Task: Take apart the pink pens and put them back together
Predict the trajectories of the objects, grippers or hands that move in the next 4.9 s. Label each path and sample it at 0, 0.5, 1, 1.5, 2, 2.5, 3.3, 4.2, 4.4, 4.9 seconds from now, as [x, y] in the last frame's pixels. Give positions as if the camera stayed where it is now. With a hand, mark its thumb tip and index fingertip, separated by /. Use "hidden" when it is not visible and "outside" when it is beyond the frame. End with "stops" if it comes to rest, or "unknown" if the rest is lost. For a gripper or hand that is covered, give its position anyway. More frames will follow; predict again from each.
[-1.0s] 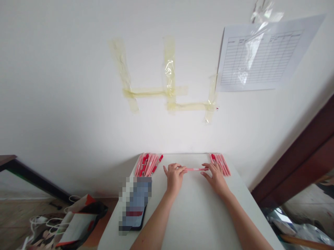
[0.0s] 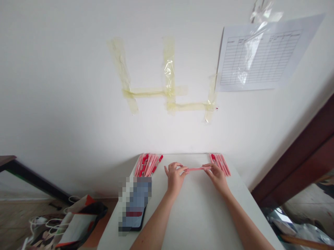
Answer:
pink pen: [196, 169] [210, 174] [210, 175] [211, 175] [211, 174] [213, 170] [214, 162] [210, 161] [210, 161] [210, 164]
right hand: [205, 169]/[204, 167] [221, 162]/[216, 163] [223, 163]/[220, 170] [223, 163]/[220, 170] [225, 162]/[222, 167] [216, 169]/[216, 160] [215, 161]/[215, 159] [204, 163]/[202, 160] [207, 163]/[204, 163] [205, 165]/[200, 162]

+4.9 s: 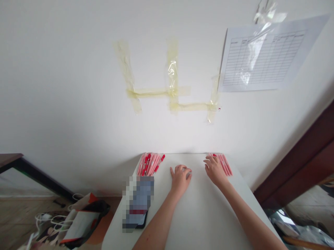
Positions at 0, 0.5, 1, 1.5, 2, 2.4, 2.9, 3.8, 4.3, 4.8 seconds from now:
pink pen barrel: hidden hidden hidden hidden hidden hidden [175, 159] [196, 172] stops
left hand: [190, 176]/[192, 173] [189, 175]/[191, 171] [169, 163]/[169, 160] [154, 159]/[156, 157] [157, 159]/[158, 159] [157, 159]/[159, 159] [173, 160]/[175, 161] [188, 175]/[189, 173] [187, 174]/[187, 172] [184, 173]/[186, 174]
right hand: [207, 165]/[202, 162] [201, 175]/[194, 169] [201, 175]/[194, 168] [201, 175]/[194, 169] [202, 175]/[194, 169] [202, 175]/[195, 168] [202, 174]/[196, 167] [202, 172]/[199, 171] stops

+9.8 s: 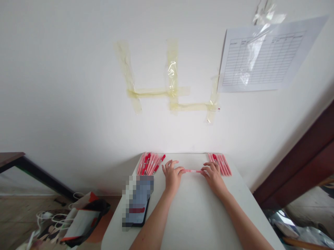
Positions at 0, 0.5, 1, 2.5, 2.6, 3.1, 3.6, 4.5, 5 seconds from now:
pink pen barrel: [196, 172] [196, 171] [197, 169] [203, 165] [203, 165] [203, 166] [197, 173] stops
white pen refill: hidden hidden [188, 169] [181, 164] stops
left hand: [183, 171]/[185, 171] [183, 171]/[185, 170] [181, 169]/[182, 168] [179, 169]/[178, 174] [178, 170]/[178, 174] [179, 170]/[177, 171] [187, 177]/[188, 174] stops
right hand: [202, 172]/[202, 171] [202, 172]/[201, 172] [203, 171]/[202, 169] [209, 168]/[208, 167] [208, 168]/[208, 167] [209, 168]/[207, 166] [204, 171]/[201, 168] stops

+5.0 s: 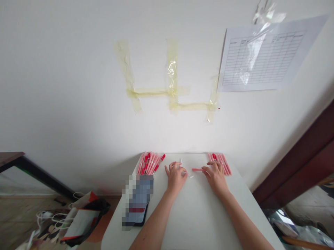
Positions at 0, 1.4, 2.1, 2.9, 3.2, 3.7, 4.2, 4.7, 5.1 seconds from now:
small pink pen end piece: [189, 176] [192, 179] [196, 178] [195, 177] [190, 174] [185, 174] [193, 175] stops
left hand: [187, 175]/[187, 174] [193, 180]/[189, 179] [197, 177]/[194, 177] [197, 177]/[196, 176] [192, 176]/[191, 173] [187, 175]/[185, 177] [195, 176]/[192, 175] [195, 176]/[192, 174] [184, 170]/[182, 167]

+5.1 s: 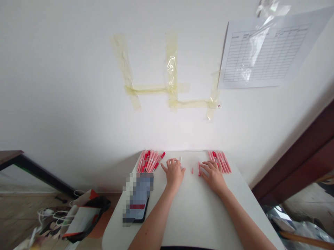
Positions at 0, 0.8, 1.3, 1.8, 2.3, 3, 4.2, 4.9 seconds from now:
white pen refill: [181, 161] [192, 166] [193, 168] [196, 165] [191, 171] [188, 170] stops
left hand: [183, 168]/[181, 165] [186, 169]/[186, 169] [185, 170]/[185, 169] [178, 167]/[178, 167] [178, 167]/[176, 167] [179, 166]/[176, 168] [180, 167]/[179, 166] [177, 165]/[176, 167]
right hand: [202, 171]/[200, 166] [202, 170]/[199, 163] [205, 168]/[203, 167] [207, 166]/[206, 165] [200, 165]/[198, 166] [192, 160]/[189, 163] [187, 163]/[184, 163] [187, 163]/[184, 163]

